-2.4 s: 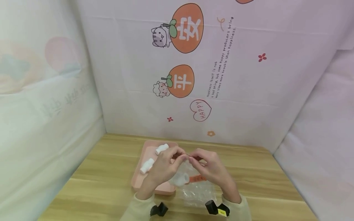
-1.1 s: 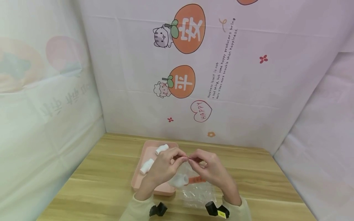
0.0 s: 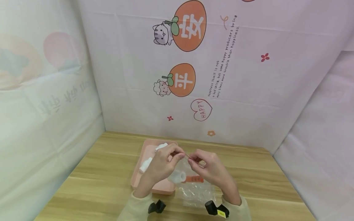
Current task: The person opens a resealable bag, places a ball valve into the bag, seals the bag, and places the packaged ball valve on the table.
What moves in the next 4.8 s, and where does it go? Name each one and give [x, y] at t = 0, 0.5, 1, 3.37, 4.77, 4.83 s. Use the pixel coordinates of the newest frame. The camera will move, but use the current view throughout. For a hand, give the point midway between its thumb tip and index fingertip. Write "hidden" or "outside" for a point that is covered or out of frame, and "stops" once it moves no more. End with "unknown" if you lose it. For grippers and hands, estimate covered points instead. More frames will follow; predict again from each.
clear resealable bag containing a ball valve: [183, 173] [183, 173] [181, 172] [177, 170] [174, 167] [174, 167]
left hand: [188, 156] [186, 156] [185, 154] [176, 150] [170, 147] [170, 146]

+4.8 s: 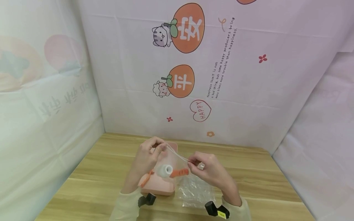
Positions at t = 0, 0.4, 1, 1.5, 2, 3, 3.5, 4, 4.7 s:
clear resealable bag containing a ball valve: [173, 167] [173, 166] [171, 165] [171, 165] [179, 167] [213, 171] [232, 178] [237, 181] [232, 171]
left hand: [169, 146] [168, 146] [165, 145] [163, 144] [169, 147] [206, 159] [226, 167] [230, 168] [222, 165]
right hand: [192, 166] [192, 166] [193, 166] [194, 166] [202, 161] [234, 158] [252, 166] [257, 168] [246, 158]

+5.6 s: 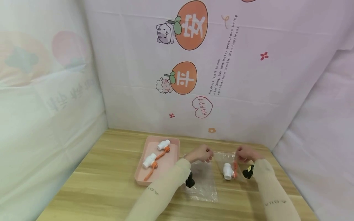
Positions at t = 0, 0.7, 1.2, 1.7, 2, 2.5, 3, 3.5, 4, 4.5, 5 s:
empty clear resealable bag: [200, 179] [200, 179] [200, 179] [200, 179] [200, 179] [199, 176] [199, 176] [198, 177] [196, 176] [193, 171] [191, 163]
left hand: [217, 155] [202, 150] [200, 154] [204, 168] [206, 178] [206, 182] [206, 182] [205, 182] [205, 180] [201, 164] [193, 149]
right hand: [240, 155] [226, 151] [212, 156] [207, 160] [207, 161] [207, 161] [208, 160] [206, 159] [200, 157] [198, 154] [195, 146]

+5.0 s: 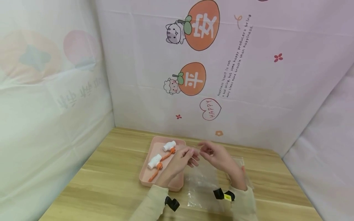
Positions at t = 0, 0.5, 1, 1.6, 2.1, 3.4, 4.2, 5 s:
empty clear resealable bag: [199, 170] [193, 156] [193, 151] [186, 153] [187, 154] [188, 156] [184, 152] [186, 148]
left hand: [199, 152] [199, 150] [197, 154] [198, 158] [199, 161] [202, 166] [200, 162] [200, 161]
right hand: [202, 150] [202, 157] [200, 158] [198, 156] [197, 155] [202, 160] [198, 154] [202, 155]

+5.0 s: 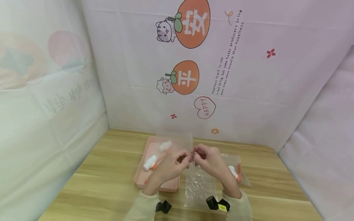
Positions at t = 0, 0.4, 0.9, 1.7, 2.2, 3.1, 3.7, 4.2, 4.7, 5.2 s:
empty clear resealable bag: [177, 149] [187, 148] [190, 151] [185, 151] [186, 153] [190, 158] [189, 154] [188, 151] [185, 152] [187, 157]
left hand: [194, 161] [192, 159] [189, 160] [192, 164] [192, 163] [191, 163] [185, 159] [178, 153] [170, 151] [169, 153]
right hand: [196, 155] [196, 153] [194, 154] [192, 156] [193, 159] [196, 160] [198, 155] [199, 154] [204, 154] [207, 158]

